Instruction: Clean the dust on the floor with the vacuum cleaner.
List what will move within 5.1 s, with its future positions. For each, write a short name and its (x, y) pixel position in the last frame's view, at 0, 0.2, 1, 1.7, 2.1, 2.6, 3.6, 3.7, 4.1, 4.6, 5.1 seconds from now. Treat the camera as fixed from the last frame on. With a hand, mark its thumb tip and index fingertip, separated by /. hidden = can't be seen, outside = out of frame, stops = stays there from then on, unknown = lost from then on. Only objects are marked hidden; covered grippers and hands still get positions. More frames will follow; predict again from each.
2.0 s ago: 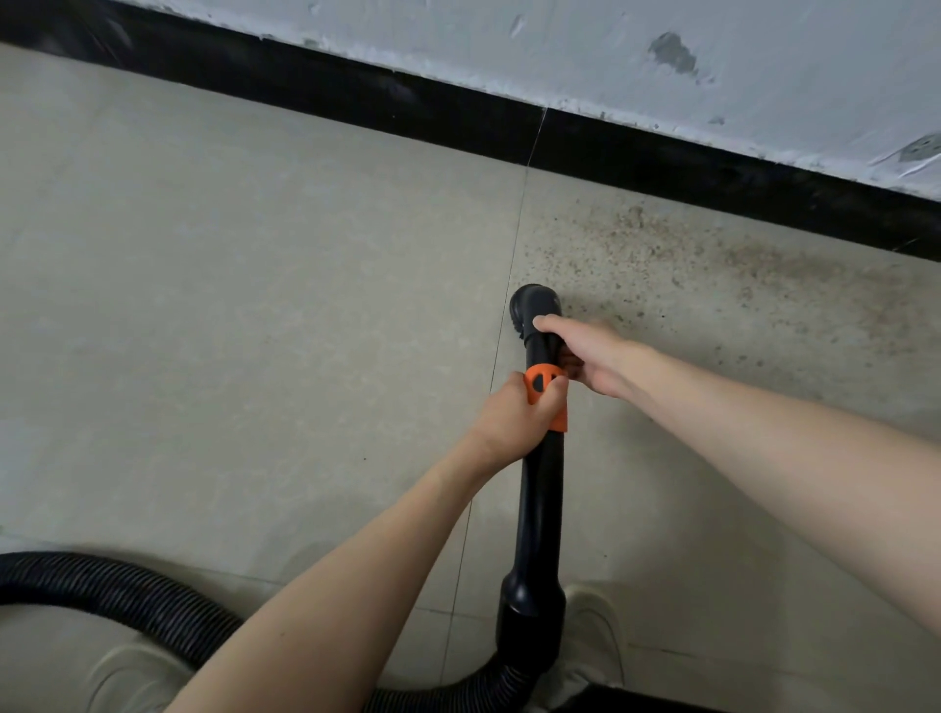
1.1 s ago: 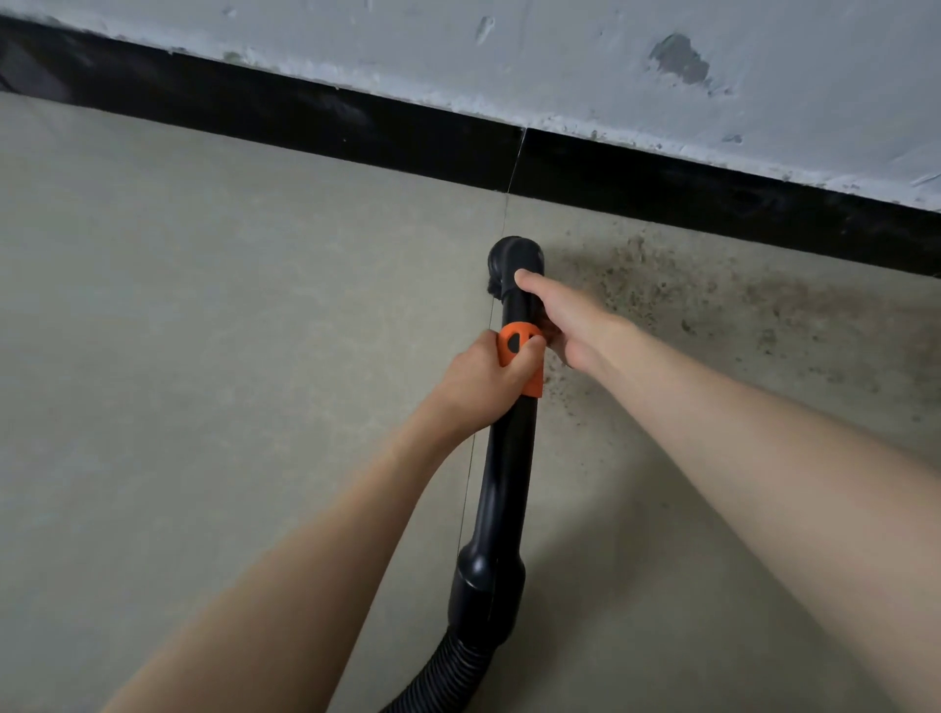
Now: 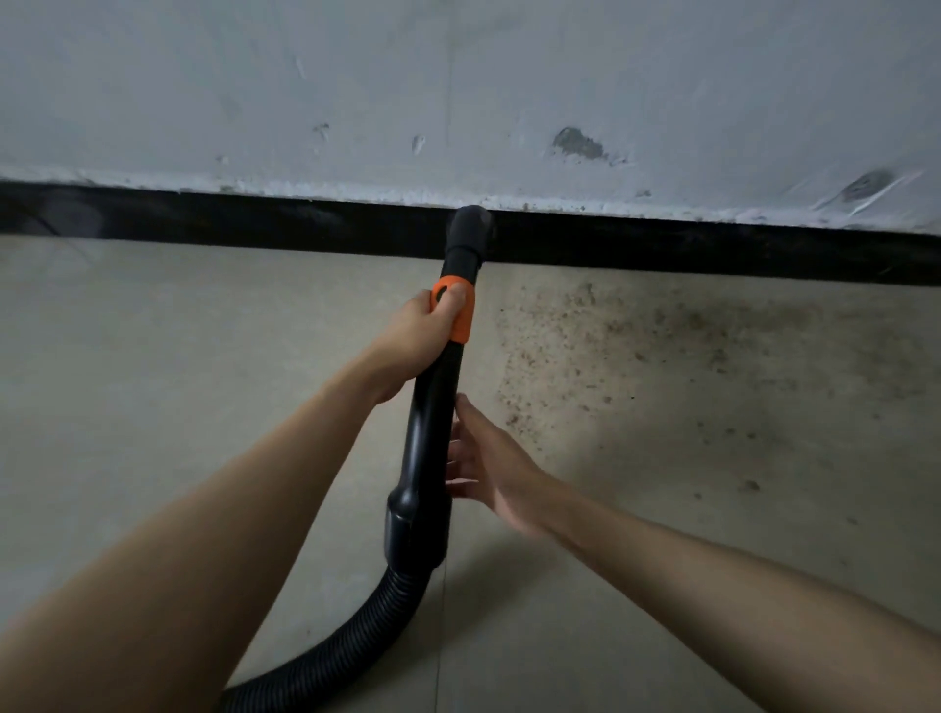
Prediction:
black vacuum hose wand with orange collar and brush nozzle: (440, 375) (413, 325) (323, 193) (444, 189) (631, 262) (549, 418) (599, 609) (599, 613) (609, 652) (663, 675) outside
left hand: (460, 281)/(459, 308) (439, 201)/(444, 242) (336, 66)/(319, 90) (420, 14)/(423, 77) (626, 69)/(586, 131) (545, 311)/(532, 342) (589, 530)/(590, 561) (589, 534)/(588, 565) (585, 563)/(580, 589) (643, 582)/(640, 605) (696, 635)/(692, 658)
right hand: (446, 398)/(418, 446) (357, 430)/(367, 441) (342, 380)/(389, 361) (699, 327)/(650, 470) (766, 569)/(708, 424) (613, 554)/(639, 537) (611, 655)/(633, 667) (610, 665)/(638, 678) (620, 698)/outside outside outside

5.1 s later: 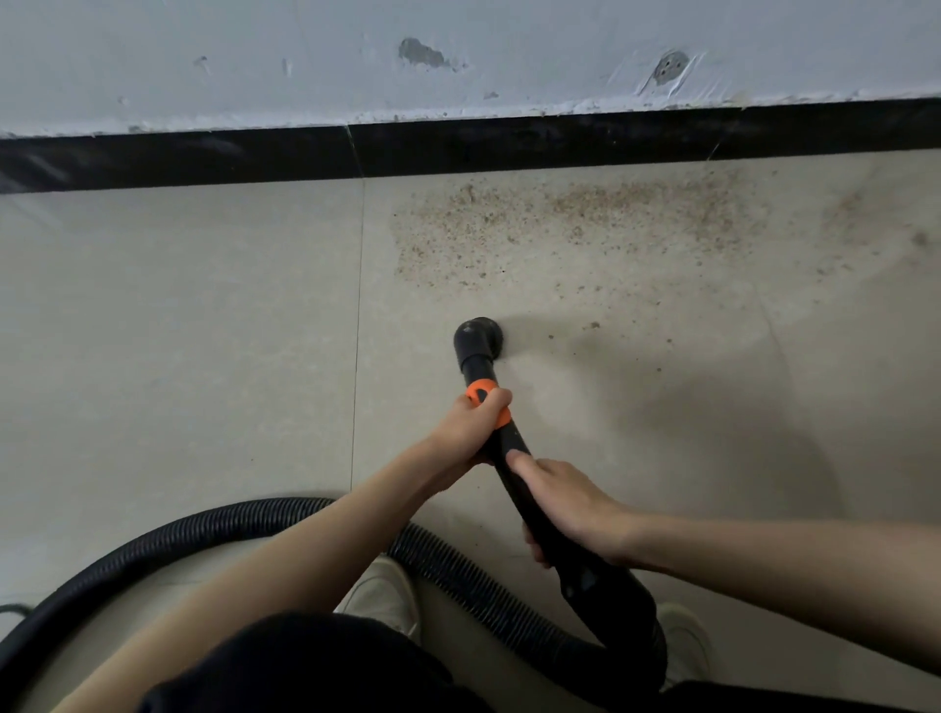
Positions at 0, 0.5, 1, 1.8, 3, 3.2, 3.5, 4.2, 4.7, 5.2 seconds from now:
black vacuum hose wand with orange collar and brush nozzle: (507, 445) (509, 443) (573, 468) (467, 373) (420, 273) (424, 263) (443, 252) (529, 255) (549, 256) (451, 253)
left hand: (509, 397)/(505, 411) (495, 378)/(492, 402) (572, 386)/(569, 414) (436, 314)/(449, 339) (398, 230)/(404, 254) (399, 222)/(407, 248) (420, 211)/(420, 232) (509, 211)/(496, 238) (536, 207)/(524, 233) (432, 202)/(432, 229)
right hand: (504, 453)/(517, 498) (510, 437)/(523, 489) (570, 438)/(567, 478) (452, 384)/(483, 410) (424, 293)/(449, 308) (426, 284)/(448, 296) (447, 268)/(472, 282) (537, 274)/(552, 289) (549, 272)/(564, 293) (457, 279)/(479, 288)

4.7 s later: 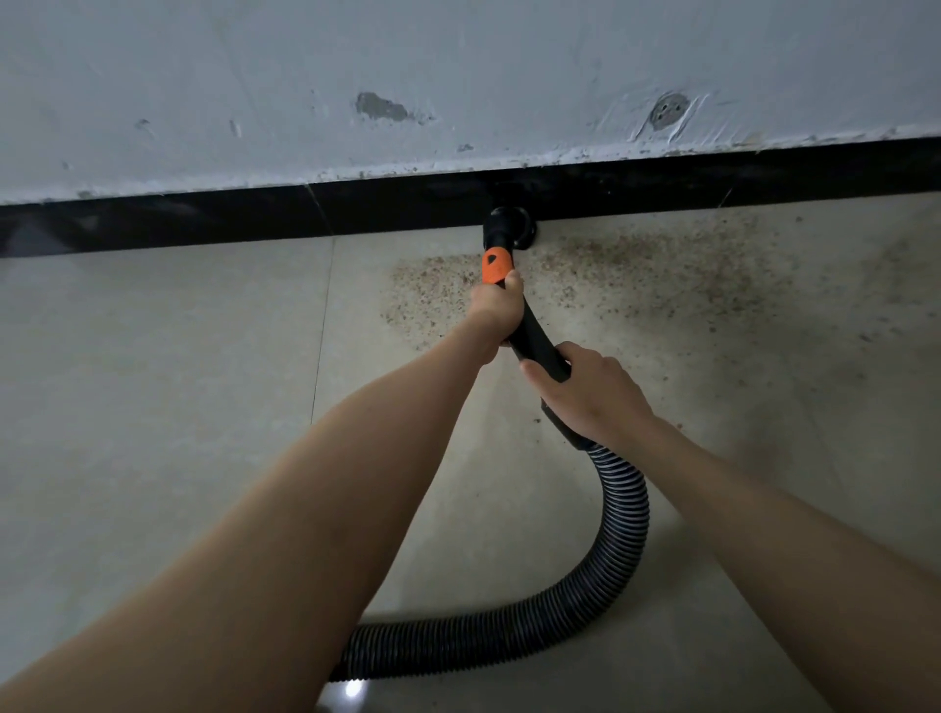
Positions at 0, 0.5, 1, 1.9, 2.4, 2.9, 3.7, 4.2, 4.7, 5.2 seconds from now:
black vacuum hose wand with orange collar and brush nozzle: (526, 331) (410, 329) (347, 356) (423, 351) (500, 353) (492, 343) (349, 363) (374, 386) (462, 391) (503, 387)
left hand: (511, 273)/(501, 299) (389, 270)/(396, 297) (326, 304)/(337, 332) (412, 290)/(420, 323) (490, 278)/(496, 322) (481, 273)/(489, 313) (339, 318)/(344, 337) (365, 327)/(377, 360) (455, 323)/(456, 357) (501, 317)/(494, 350)
right hand: (522, 355)/(543, 377) (409, 367)/(439, 374) (338, 388)/(379, 405) (414, 378)/(448, 413) (488, 381)/(514, 422) (483, 373)/(509, 410) (349, 395)/(380, 424) (380, 422)/(411, 454) (454, 430)/(478, 467) (485, 424)/(506, 455)

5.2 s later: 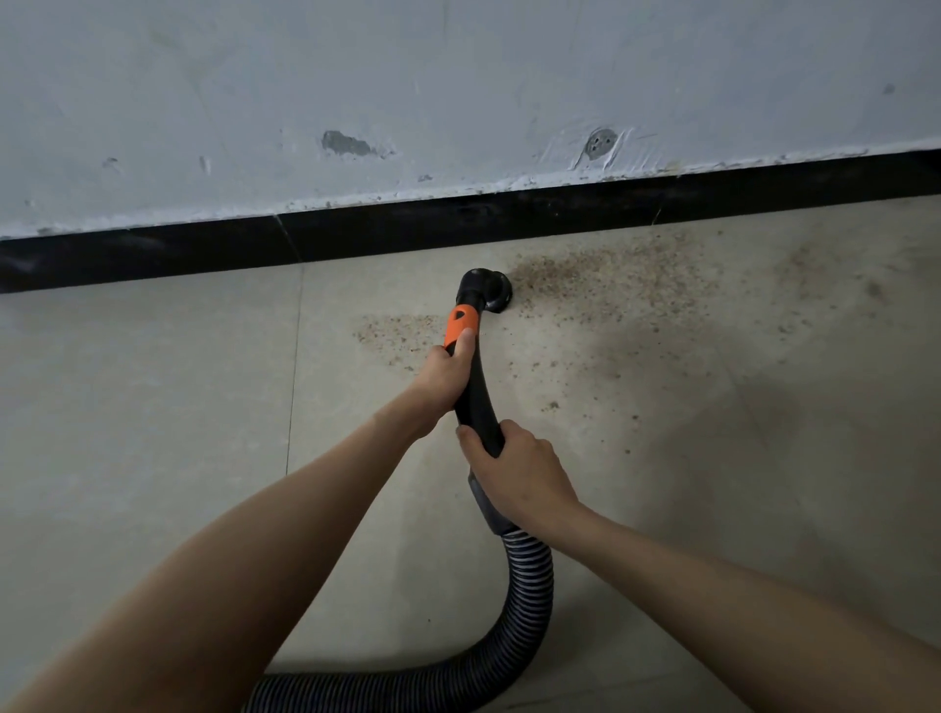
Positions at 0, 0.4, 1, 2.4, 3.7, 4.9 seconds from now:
black vacuum hose wand with orange collar and brush nozzle: (473, 390) (410, 382) (326, 404) (493, 409) (407, 457) (368, 473)
left hand: (468, 327)/(463, 358) (423, 328)/(415, 352) (318, 331)/(332, 370) (485, 336)/(503, 382) (389, 389)/(413, 429) (346, 400)/(371, 441)
right hand: (459, 422)/(481, 451) (399, 448)/(420, 444) (307, 440)/(345, 485) (475, 435)/(508, 483) (395, 503)/(433, 539) (359, 512)/(404, 554)

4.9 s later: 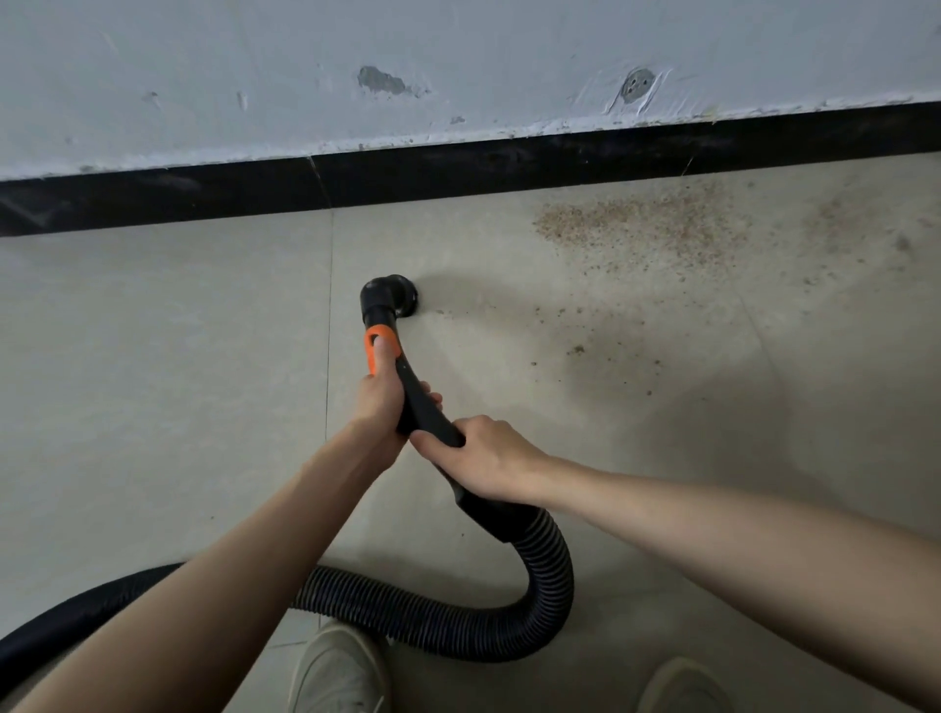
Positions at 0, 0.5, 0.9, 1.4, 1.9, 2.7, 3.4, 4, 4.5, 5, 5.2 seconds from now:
black vacuum hose wand with orange collar and brush nozzle: (412, 397) (494, 415) (462, 447) (519, 496) (601, 556) (606, 510) (585, 466) (466, 425) (502, 413) (560, 399) (512, 398)
left hand: (389, 331)/(411, 372) (483, 345)/(498, 390) (438, 373)/(457, 412) (514, 416)/(519, 458) (630, 488)/(603, 510) (654, 509)/(620, 487) (625, 466)/(594, 443) (499, 429)/(469, 411) (533, 415)/(506, 401) (596, 402)/(564, 390) (546, 398)/(517, 387)
right hand: (407, 428)/(448, 467) (479, 454)/(508, 501) (454, 480)/(484, 533) (504, 551)/(515, 594) (601, 434)/(601, 469) (661, 443)/(651, 454) (645, 407)/(629, 413) (520, 371)/(511, 378) (560, 371)/(547, 379) (620, 357)/(601, 370) (569, 350)/(555, 365)

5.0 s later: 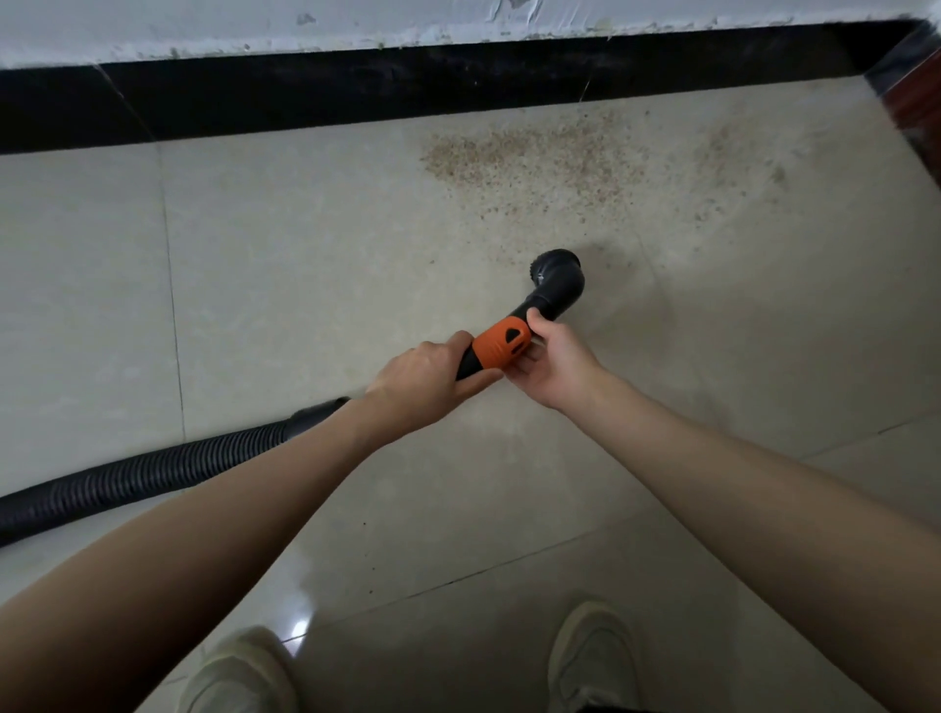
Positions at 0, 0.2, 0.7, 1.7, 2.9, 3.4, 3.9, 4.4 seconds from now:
black vacuum hose wand with orange collar and brush nozzle: (460, 365) (407, 369) (360, 349) (477, 371) (377, 305) (341, 233) (334, 214) (332, 293)
left hand: (496, 367)/(463, 354) (442, 367)/(411, 356) (396, 345)/(363, 339) (487, 386)/(447, 382) (388, 313)/(349, 322) (353, 239)/(315, 252) (347, 220)/(313, 233) (341, 305)/(303, 319)
right hand: (520, 313)/(503, 327) (466, 309)/(454, 326) (415, 289)/(412, 304) (543, 316)/(530, 329) (425, 250)/(416, 264) (381, 180)/(379, 205) (374, 160)/(375, 189) (382, 248)/(375, 267)

